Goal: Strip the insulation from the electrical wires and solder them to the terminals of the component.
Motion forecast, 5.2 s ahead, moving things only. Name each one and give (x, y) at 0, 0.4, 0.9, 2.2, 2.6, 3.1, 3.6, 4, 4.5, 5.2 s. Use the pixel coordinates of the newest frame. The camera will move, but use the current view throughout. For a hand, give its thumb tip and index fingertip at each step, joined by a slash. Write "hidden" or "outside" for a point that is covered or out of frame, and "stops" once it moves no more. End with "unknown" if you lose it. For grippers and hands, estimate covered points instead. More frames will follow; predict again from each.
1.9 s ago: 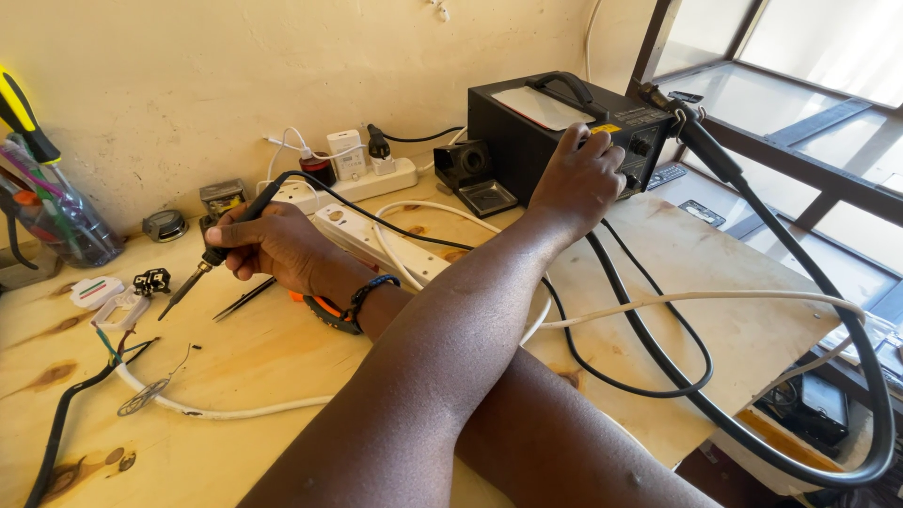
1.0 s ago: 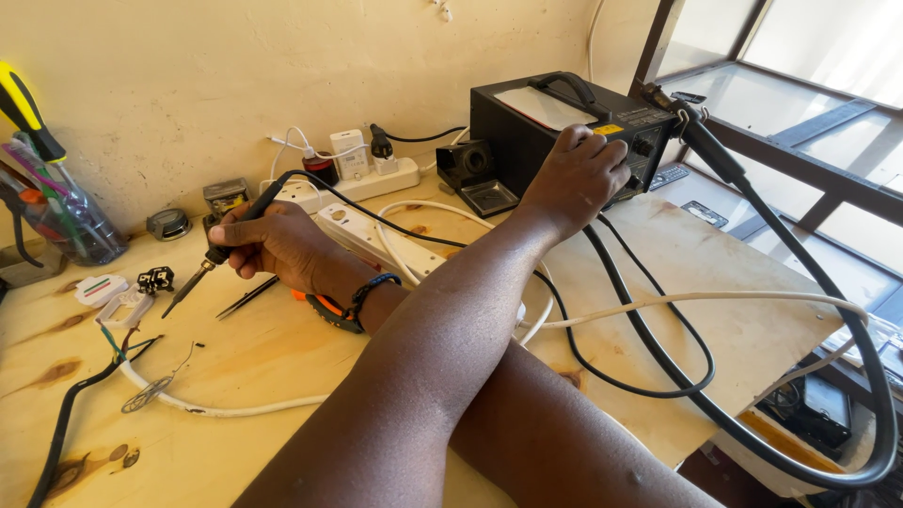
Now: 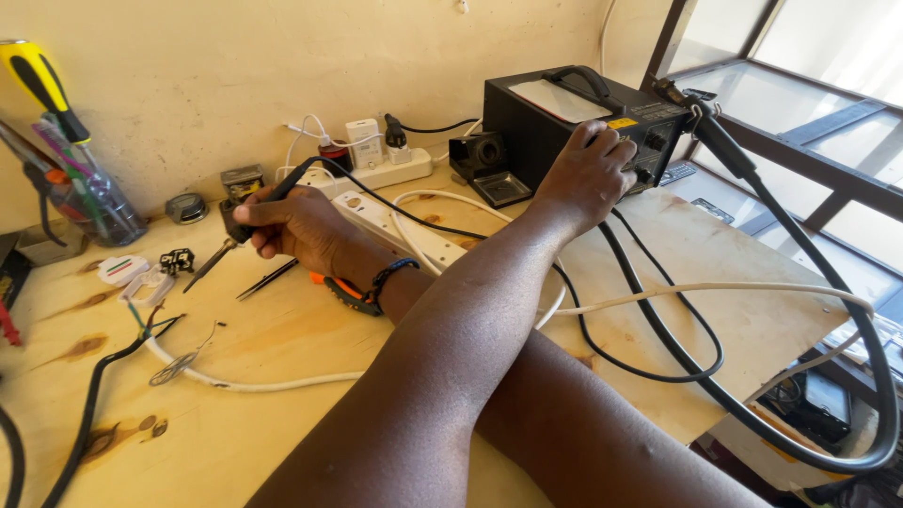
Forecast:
black-handled soldering iron: (241, 233) (237, 236) (227, 209) (292, 179) (299, 192) (302, 210) (312, 208) (311, 205) (319, 206) (302, 159)
left hand: (611, 183)/(627, 182) (592, 179)/(612, 171) (617, 194)/(636, 182) (218, 220)/(222, 209) (153, 251)/(164, 242) (189, 266)/(191, 253) (254, 312)/(259, 315) (191, 277)/(205, 263) (190, 269)/(201, 258) (154, 253)/(141, 256)
right hand: (238, 210)/(243, 207) (234, 214)/(240, 210) (231, 187)/(237, 186) (287, 159)/(297, 164) (295, 178)/(310, 178) (286, 180)/(306, 194) (301, 172)/(319, 191) (300, 162)/(318, 184) (313, 161)/(316, 190) (287, 148)/(304, 149)

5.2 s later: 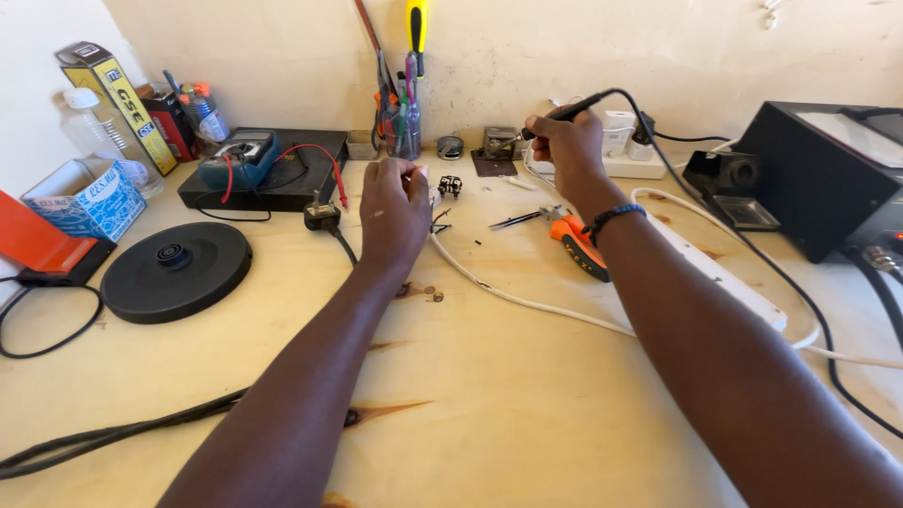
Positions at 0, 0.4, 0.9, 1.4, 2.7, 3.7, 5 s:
black-handled soldering iron: (536, 130) (533, 138) (542, 128) (544, 127) (560, 168) (539, 148) (550, 145)
left hand: (420, 172)/(410, 172) (426, 183)/(417, 185) (426, 182)/(418, 183) (426, 181)/(418, 182) (446, 185)/(448, 182) (418, 179)/(422, 175) (422, 182)/(426, 176)
right hand: (529, 118)/(542, 122) (524, 128)/(536, 138) (535, 124)/(547, 122) (539, 117)/(554, 119) (552, 142)/(562, 164) (539, 127)/(552, 142) (551, 125)/(560, 139)

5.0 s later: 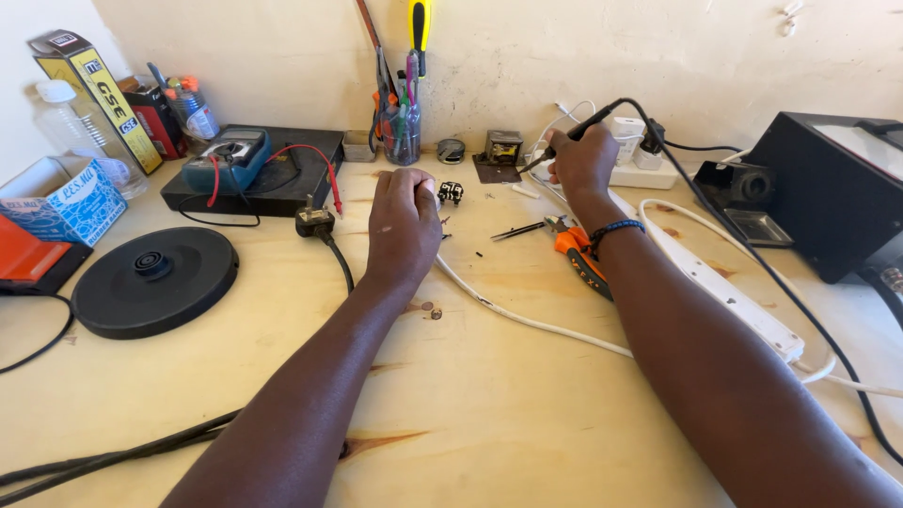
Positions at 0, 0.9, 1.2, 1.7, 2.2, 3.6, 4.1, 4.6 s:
black-handled soldering iron: (553, 151) (586, 118) (589, 119) (545, 151) (560, 152) (530, 196) (534, 193) (535, 191)
left hand: (423, 187)/(427, 181) (427, 187)/(430, 183) (427, 188)/(431, 183) (427, 187)/(431, 182) (434, 187)/(431, 188) (449, 220)/(447, 225) (442, 210)/(447, 210) (451, 219)/(452, 217)
right hand: (555, 131)/(563, 145) (587, 106)/(583, 118) (585, 111)/(580, 119) (543, 136)/(550, 143) (565, 132)/(566, 148) (520, 182)/(529, 193) (530, 174)/(538, 184) (531, 172)/(539, 181)

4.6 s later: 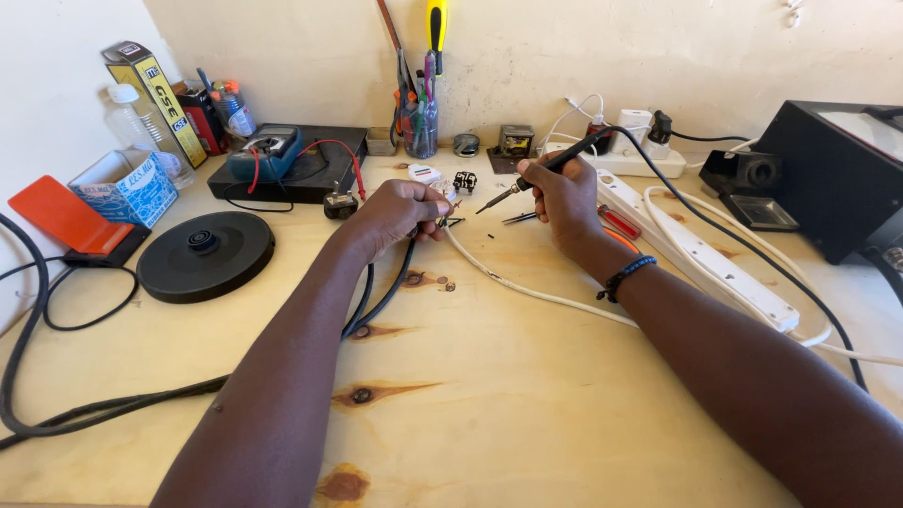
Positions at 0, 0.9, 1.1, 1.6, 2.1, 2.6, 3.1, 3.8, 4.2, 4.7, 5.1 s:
small coil of solder wire: (439, 209) (422, 178) (425, 180) (445, 208) stops
left hand: (445, 208)/(447, 207) (424, 180)/(416, 175) (424, 185)/(422, 187) (436, 210)/(435, 209) (444, 206)/(437, 209) stops

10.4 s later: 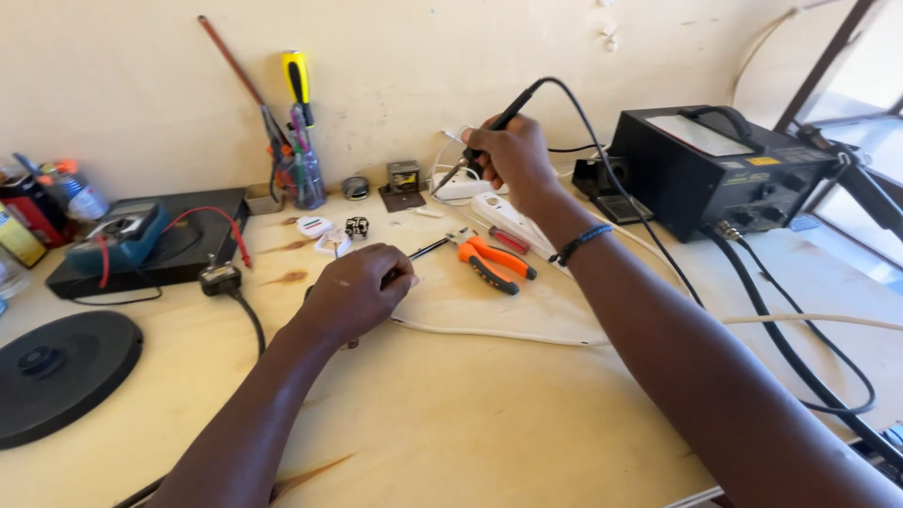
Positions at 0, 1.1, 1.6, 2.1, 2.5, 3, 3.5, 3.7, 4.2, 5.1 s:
black-handled soldering iron: (474, 150) (657, 138) (650, 147) (626, 167) stops
small coil of solder wire: hidden hidden hidden hidden hidden (326, 239) (344, 245) hidden hidden hidden
white connector with white cable: (333, 244) (333, 244) (333, 244) (333, 244) (333, 244) (333, 244) (333, 244) (352, 245) (350, 248) (344, 249)
left hand: (410, 280)/(409, 275) (411, 286)/(412, 285) (412, 286)/(412, 284) (411, 284)/(412, 283) (412, 272)/(410, 270) (324, 251)/(323, 248) (344, 247)/(347, 243) (357, 262)/(356, 258) (361, 256)/(363, 248) (369, 259)/(367, 250)
right hand: (466, 136)/(475, 143) (654, 120)/(659, 132) (656, 129)/(663, 138) (624, 165)/(641, 171) (590, 162)/(586, 162) (442, 191)/(437, 180) (397, 247)/(390, 242) (369, 259)/(357, 240) (369, 246)/(368, 256) (370, 248)/(369, 247)

